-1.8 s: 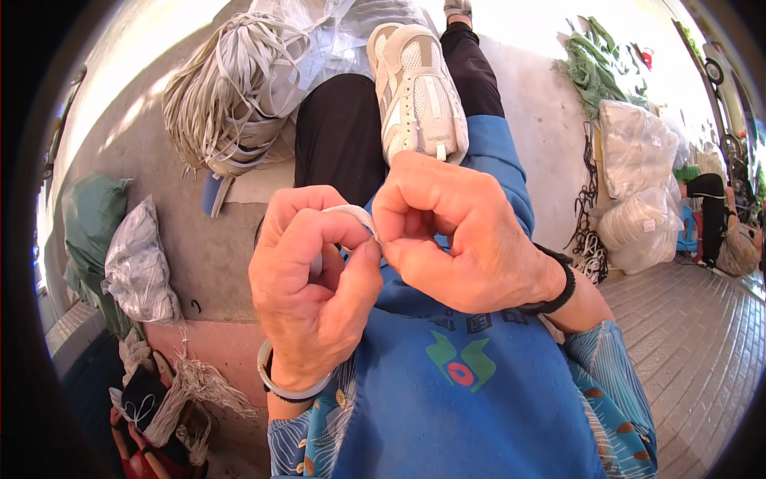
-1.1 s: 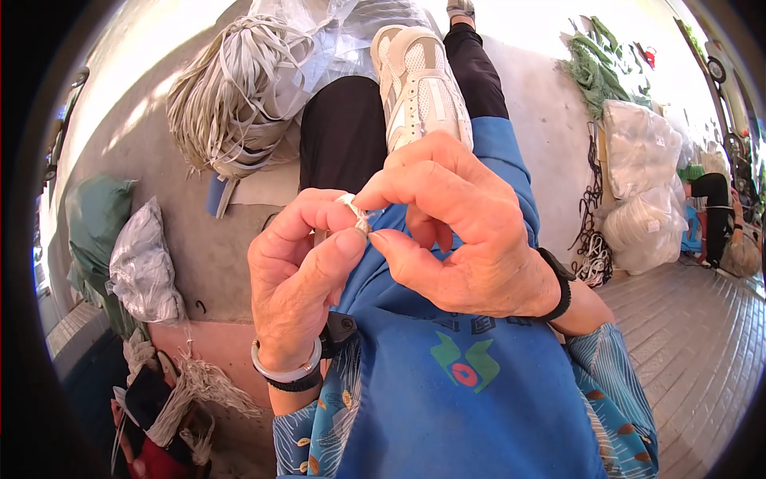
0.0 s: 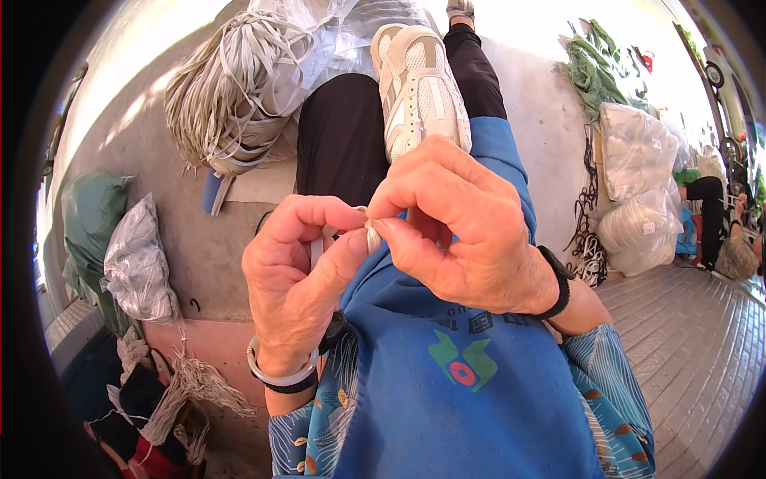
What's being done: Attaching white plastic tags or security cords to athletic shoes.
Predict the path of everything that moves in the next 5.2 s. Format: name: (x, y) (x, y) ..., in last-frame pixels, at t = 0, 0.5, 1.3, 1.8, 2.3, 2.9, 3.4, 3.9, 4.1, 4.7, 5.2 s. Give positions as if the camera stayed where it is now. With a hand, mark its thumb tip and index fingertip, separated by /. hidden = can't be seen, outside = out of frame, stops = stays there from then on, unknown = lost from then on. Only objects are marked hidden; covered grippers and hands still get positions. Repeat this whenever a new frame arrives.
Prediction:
knotted white flat shoelace: (370, 228) (367, 219) (368, 229) (366, 222) (360, 222) (356, 226) (357, 221) (350, 226) (341, 225) (349, 235) (345, 234)
left hand: (365, 235)/(354, 215) (358, 232)/(348, 218) (355, 238)/(348, 225) (332, 227)/(324, 217) (352, 233)/(343, 215) (336, 226)/(346, 233) (352, 241)/(340, 219) (324, 231)/(337, 237) (309, 231)/(325, 238) (325, 235)/(332, 247) (341, 252)/(327, 226)
right hand: (392, 215)/(389, 216) (395, 208)/(385, 207) (390, 236)/(396, 228) (394, 218)/(392, 219) (386, 220)/(382, 220) (381, 227)/(375, 220) (386, 218)/(382, 218) (377, 219)/(378, 224) (378, 215)/(379, 220) (375, 225)/(372, 229) (370, 225)/(367, 239)

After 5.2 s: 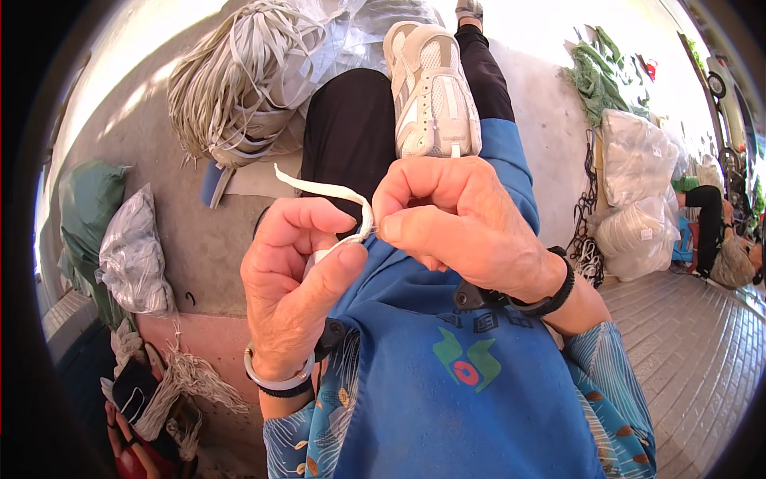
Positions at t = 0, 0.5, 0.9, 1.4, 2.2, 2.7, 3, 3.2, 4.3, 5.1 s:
knotted white flat shoelace: (365, 231) (350, 225) (345, 222) (349, 221) (353, 225) (366, 230) (364, 231) (364, 231) (359, 233) (367, 222)
left hand: (360, 249)/(345, 222) (325, 223)/(337, 238) (311, 219)/(324, 239) (327, 221)/(330, 251) (326, 219)/(333, 248) (360, 238)/(355, 241) (356, 236)/(347, 240) (350, 236)/(345, 240) (352, 244)/(346, 239) (362, 233)/(359, 228)
right hand: (392, 223)/(388, 237) (377, 221)/(376, 220) (376, 227)/(366, 222) (380, 221)/(369, 223) (381, 233)/(376, 226) (382, 236)/(385, 235) (380, 232)/(383, 244) (383, 226)/(383, 239) (388, 240)/(375, 233) (394, 215)/(387, 209)

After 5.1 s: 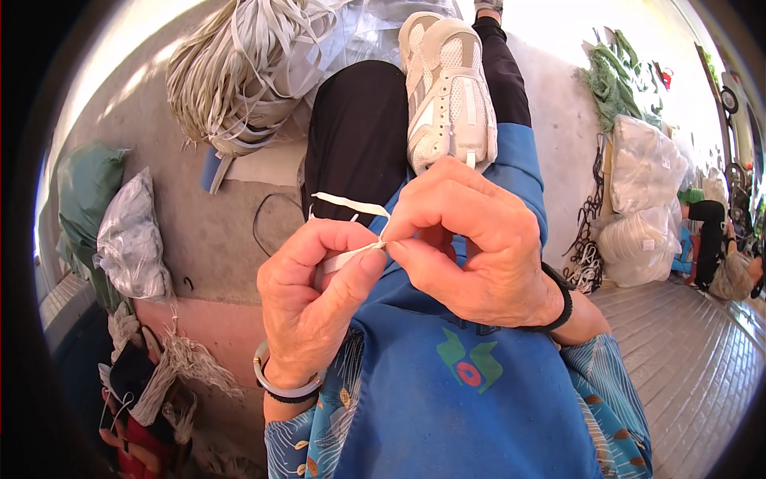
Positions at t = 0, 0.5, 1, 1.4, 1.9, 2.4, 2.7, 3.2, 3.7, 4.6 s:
knotted white flat shoelace: (379, 244) (373, 234) (355, 224) (356, 224) (354, 227) (342, 220) (345, 223) (344, 228) (350, 219) (341, 422)
left hand: (373, 256)/(369, 248) (362, 242)/(353, 235) (349, 236)/(339, 228) (352, 240)/(347, 225) (345, 238)/(339, 237) (339, 232)/(331, 228) (343, 234)/(332, 231) (343, 235)/(331, 240) (342, 226)/(335, 232) (313, 406)/(297, 384)
right hand: (409, 238)/(403, 236) (397, 242)/(393, 240) (383, 235)/(373, 223) (379, 228)/(374, 223) (376, 229)/(371, 223) (364, 224)/(357, 215) (366, 220)/(360, 216) (370, 238)/(361, 234) (376, 228)/(369, 225) (366, 347)/(324, 333)

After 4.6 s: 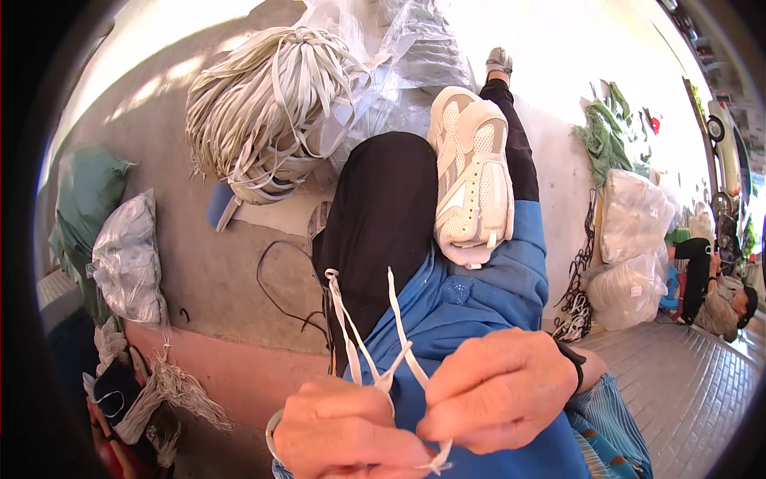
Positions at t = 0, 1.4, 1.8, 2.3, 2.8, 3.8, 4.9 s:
knotted white flat shoelace: (436, 462) (391, 361) (387, 316) (396, 315) (396, 311) (398, 304) (413, 339)
left hand: (416, 455)/(392, 442) (378, 382)/(377, 374) (374, 321)/(372, 316) (389, 324)/(385, 317) (381, 319)/(386, 309) (383, 315)/(384, 303) (399, 346)/(391, 339)
right hand: (442, 408)/(421, 403) (436, 367)/(425, 360) (433, 310)/(429, 295) (415, 313)/(415, 306) (412, 314)/(413, 300) (417, 308)/(422, 301) (429, 335)/(423, 317)

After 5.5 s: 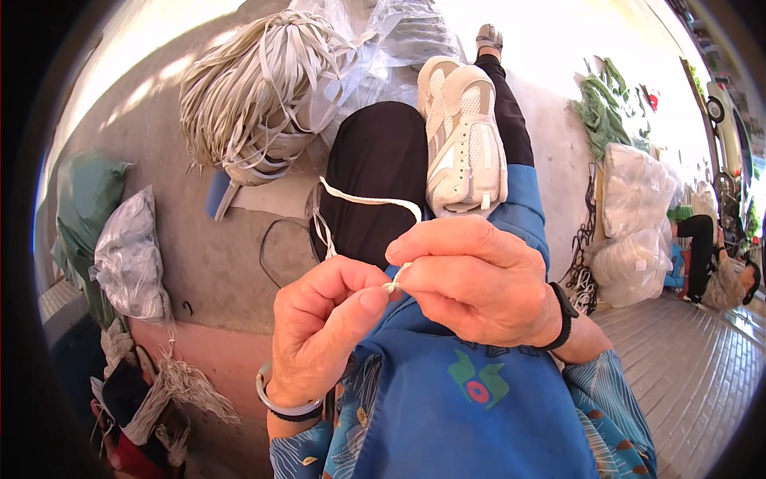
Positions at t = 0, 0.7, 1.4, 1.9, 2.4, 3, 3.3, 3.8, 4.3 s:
knotted white flat shoelace: (391, 286) (386, 280) (392, 281) (388, 282) (385, 285) (379, 276) (380, 281) stops
left hand: (375, 292)/(386, 292) (377, 289)/(377, 288) (379, 284)/(375, 276) (378, 286)/(376, 272) (367, 284)/(371, 265) (352, 269)/(362, 261) (358, 286)/(356, 266) (366, 288)/(357, 268) (366, 297)/(361, 281)
right hand: (418, 279)/(416, 273) (410, 279)/(403, 271) (419, 272)/(415, 275) (410, 283)/(417, 280) (410, 273)/(408, 276) (401, 268)/(401, 270) (403, 271)/(400, 275) (400, 279)/(397, 284) (397, 280)/(395, 273)

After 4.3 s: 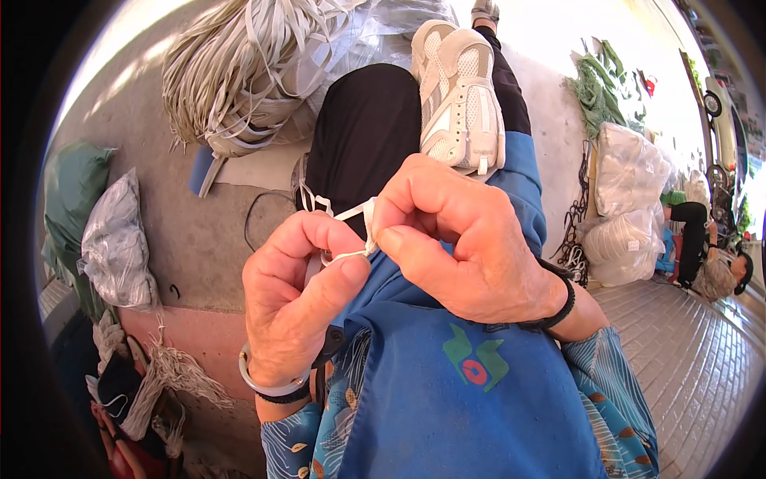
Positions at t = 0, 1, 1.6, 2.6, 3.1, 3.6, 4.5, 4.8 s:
knotted white flat shoelace: (369, 248) (370, 239) (361, 226) (361, 240) (366, 241) (370, 244) (379, 246) (388, 245)
left hand: (356, 264)/(350, 246) (365, 253)/(352, 245) (354, 235)/(343, 233) (355, 253)/(338, 244) (358, 256)/(344, 247) (363, 257)/(351, 255) (369, 251)/(357, 244) (374, 248)/(362, 242)
right hand: (390, 243)/(389, 235) (399, 239)/(391, 236) (404, 253)/(403, 253) (392, 253)/(384, 234) (398, 245)/(390, 236) (401, 244)/(394, 239) (404, 241)/(396, 241) (406, 243)/(404, 244)

